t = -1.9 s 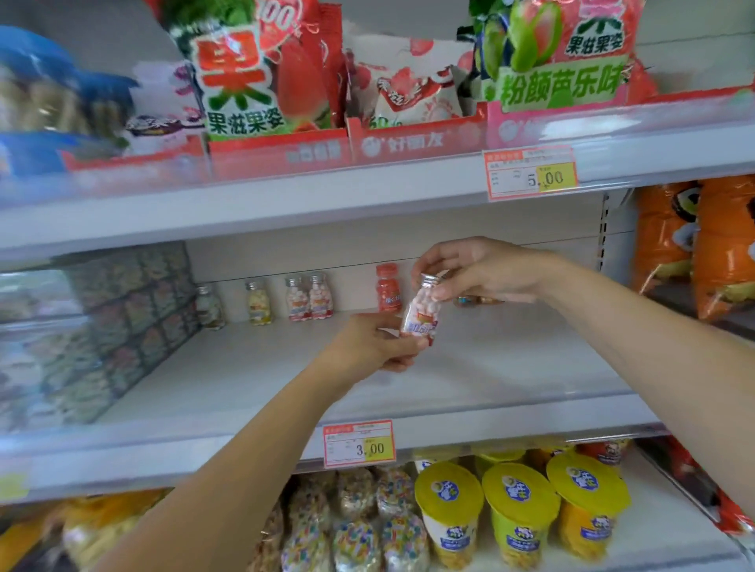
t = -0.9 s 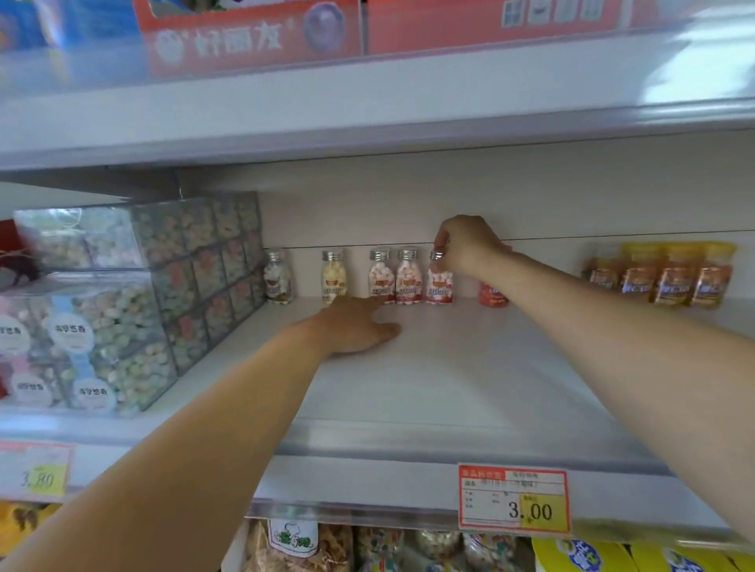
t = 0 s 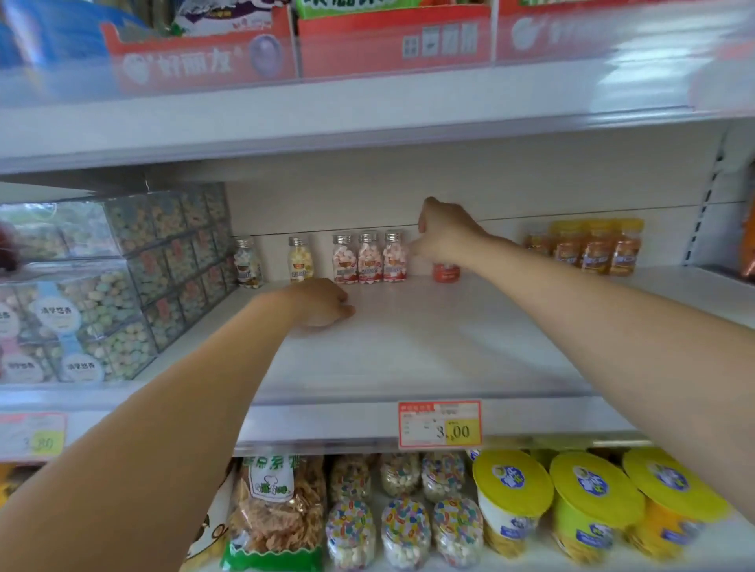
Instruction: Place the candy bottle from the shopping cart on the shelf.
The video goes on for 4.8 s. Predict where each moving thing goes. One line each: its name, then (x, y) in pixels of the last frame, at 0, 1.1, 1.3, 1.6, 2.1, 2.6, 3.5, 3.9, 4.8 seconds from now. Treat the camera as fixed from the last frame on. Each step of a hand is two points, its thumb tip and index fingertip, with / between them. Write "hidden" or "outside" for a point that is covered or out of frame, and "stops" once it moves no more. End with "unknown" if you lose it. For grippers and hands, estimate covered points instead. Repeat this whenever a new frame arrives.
red candy bottle: hidden outside outside outside outside (668, 317) (477, 256) stops
orange candy bottle with yellow cap: hidden outside outside outside outside (470, 305) (421, 276) (425, 275) (705, 258)
left hand: (354, 306)/(341, 300) outside outside outside outside (503, 313)/(501, 300) (437, 312)/(425, 286) (442, 304)/(429, 283) (558, 305)/(546, 296)
right hand: (415, 244)/(421, 226) outside outside outside outside (631, 349)/(628, 321) (464, 283)/(481, 262) (482, 269)/(493, 257) (679, 271)/(708, 266)

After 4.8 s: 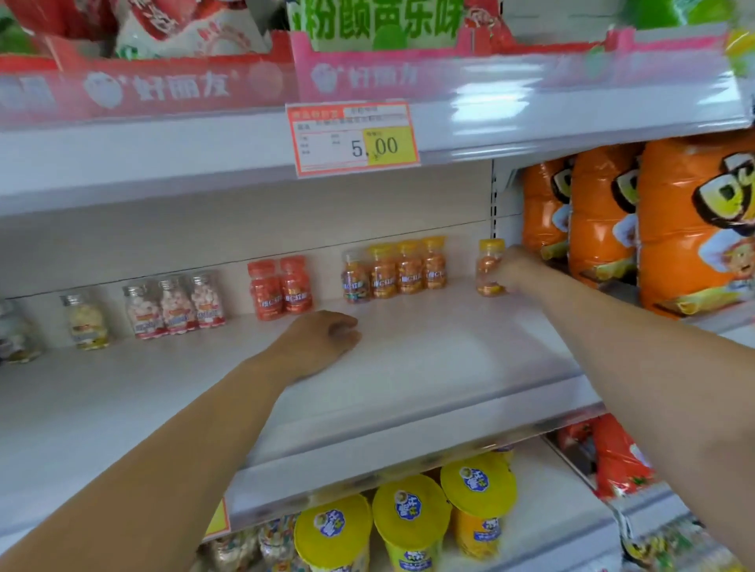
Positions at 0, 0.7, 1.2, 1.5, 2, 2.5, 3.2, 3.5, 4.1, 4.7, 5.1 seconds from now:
orange candy bottle with yellow cap: (491, 267) (459, 258) stops
orange candy bottle with yellow cap: hidden hidden hidden hidden outside outside (465, 369) (426, 324) (424, 306) (415, 281) (410, 280)
orange candy bottle with yellow cap: hidden hidden hidden hidden outside outside (600, 336) (505, 291) (493, 292) (495, 262) (484, 256)
left hand: (360, 333)/(358, 322) (356, 328)/(359, 317) (363, 345)/(360, 335) (475, 463)/(462, 492) outside outside (474, 335)/(465, 314) (439, 300)/(434, 284) (446, 331)/(437, 324) (434, 302)/(418, 286) (423, 295)/(410, 287)
right hand: (471, 282)/(495, 273) (470, 281)/(464, 270) (465, 283)/(475, 288) (554, 478)/(583, 476) outside outside (608, 344)/(598, 376) (501, 307)/(507, 314) (472, 317)/(471, 290) (485, 285)/(495, 267) (468, 276)/(487, 257)

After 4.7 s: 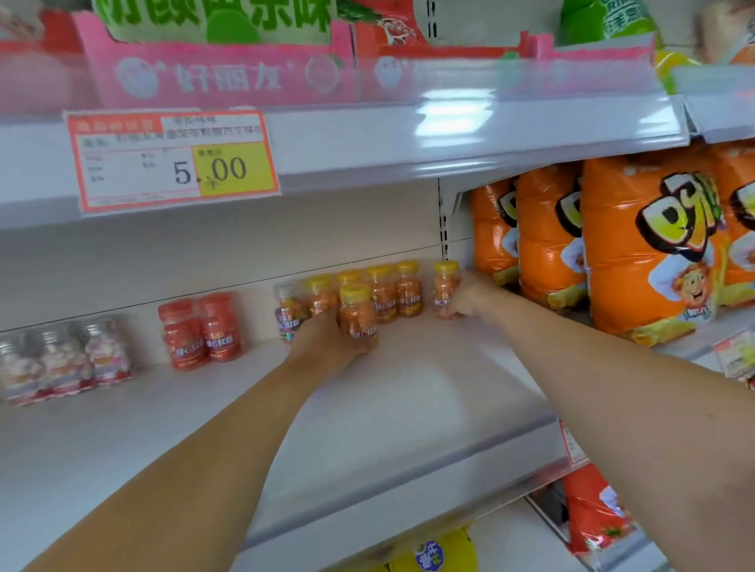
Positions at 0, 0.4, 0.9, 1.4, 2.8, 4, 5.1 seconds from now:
orange candy bottle with yellow cap: (357, 316) (353, 315) (336, 311) (328, 310) (328, 303) stops
orange candy bottle with yellow cap: (446, 290) (436, 283) (435, 282) stops
orange candy bottle with yellow cap: hidden hidden hidden hidden outside outside (317, 372)
orange candy bottle with yellow cap: hidden hidden hidden hidden outside outside (423, 346)
left hand: (377, 340)/(360, 322) (366, 333)/(352, 323) (341, 331)/(334, 327) (329, 327)/(320, 325) outside outside (319, 357)/(315, 343)
right hand: (436, 316)/(448, 295) (420, 306)/(440, 284) (433, 296)/(438, 292) (421, 332)/(434, 330) outside outside (393, 321)/(414, 303)

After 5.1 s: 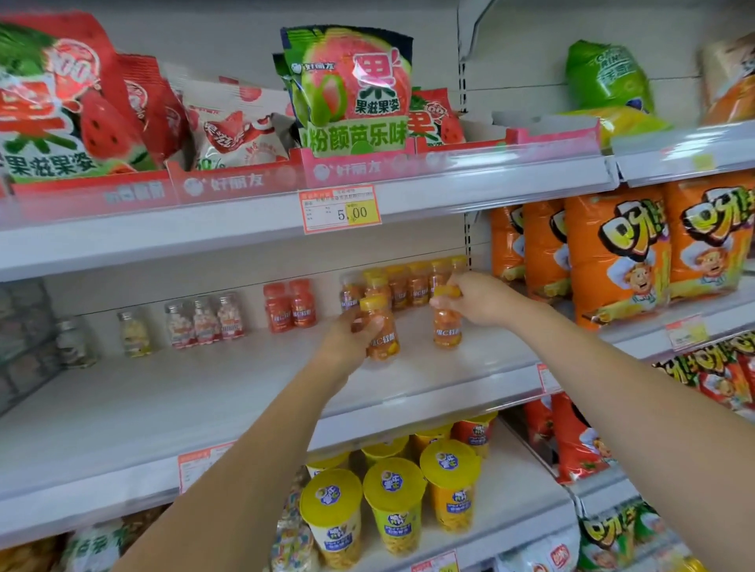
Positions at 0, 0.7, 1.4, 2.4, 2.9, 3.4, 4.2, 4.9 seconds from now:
orange candy bottle with yellow cap: (379, 327) (417, 305) (416, 299) (404, 293) stops
orange candy bottle with yellow cap: (447, 316) (444, 303) (442, 292) (429, 288) (422, 283) stops
orange candy bottle with yellow cap: hidden hidden hidden hidden hidden hidden outside (420, 417)
orange candy bottle with yellow cap: hidden hidden hidden hidden hidden hidden outside (560, 407)
left hand: (381, 317)/(375, 311) (422, 315)/(413, 323) (386, 308)/(362, 306) (366, 315)/(358, 314) (415, 332)/(412, 346) outside outside (439, 426)/(427, 416)
right hand: (428, 297)/(442, 287) (438, 331)/(438, 317) (406, 323)/(424, 296) (400, 316)/(417, 291) (444, 321)/(459, 329) outside outside (527, 422)/(519, 384)

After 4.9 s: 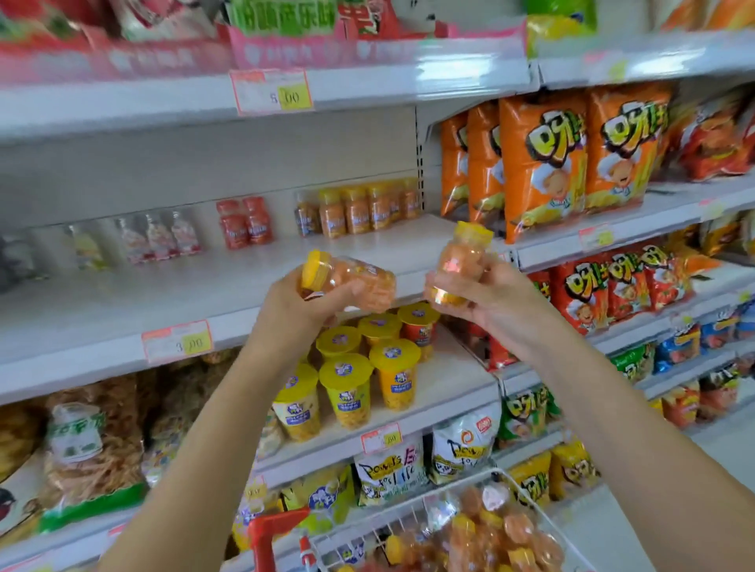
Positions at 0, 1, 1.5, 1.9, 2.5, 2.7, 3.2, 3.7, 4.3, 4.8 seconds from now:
orange candy bottle with yellow cap: (349, 281) (393, 225) (411, 212) (407, 207) (400, 200) stops
orange candy bottle with yellow cap: (460, 265) (423, 215) (431, 208) (426, 206) (420, 202) stops
orange candy bottle with yellow cap: hidden hidden hidden hidden hidden hidden hidden hidden outside (528, 570)
left hand: (365, 286)/(356, 282) (404, 232)/(390, 220) (411, 216)/(400, 218) unknown
right hand: (435, 280)/(436, 260) (415, 231)/(423, 225) (428, 218)/(433, 212) unknown

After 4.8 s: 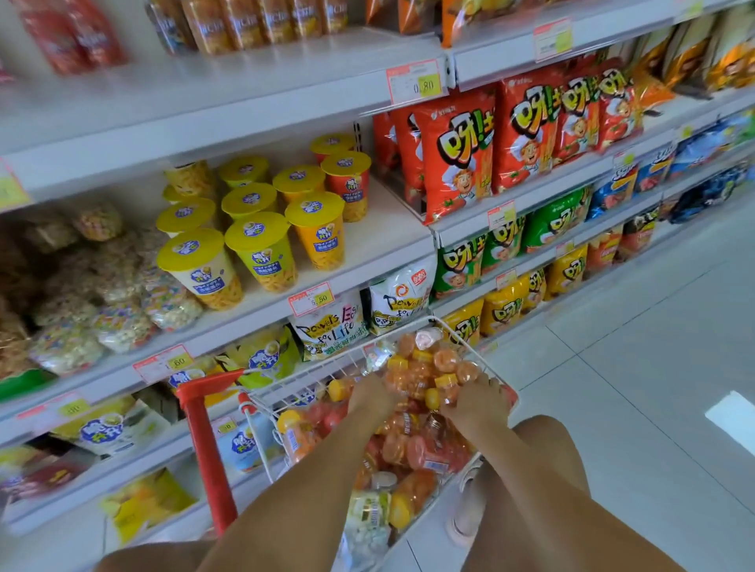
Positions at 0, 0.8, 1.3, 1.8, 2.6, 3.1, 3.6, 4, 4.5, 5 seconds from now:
orange candy bottle with yellow cap: (390, 389) (287, 196) (177, 22) (196, 17) (208, 20) stops
orange candy bottle with yellow cap: (449, 390) (359, 199) (265, 11) (258, 23) (257, 25) (250, 12) stops
orange candy bottle with yellow cap: hidden hidden hidden hidden hidden (343, 402) (378, 431) (386, 425) (321, 374) (25, 65)
orange candy bottle with yellow cap: hidden hidden hidden hidden hidden (392, 443) (392, 443) (401, 449) (362, 396) (325, 98)
left hand: (400, 392)/(392, 399) (307, 226)/(293, 218) (200, 65)/(191, 46) (215, 45)/(197, 34) (226, 47)/(204, 43) (272, 191)/(246, 237) (373, 433)/(371, 405) (379, 436)/(376, 406) (321, 362)/(312, 346) (128, 53)/(181, 56)
right hand: (443, 402)/(457, 394) (338, 229)/(363, 206) (233, 21)/outside (241, 45)/(263, 39) (234, 47)/(250, 33) (299, 125)/(331, 137) (420, 402)/(417, 396) (408, 458)/(410, 434) (366, 415)/(385, 396) (333, 73)/(305, 84)

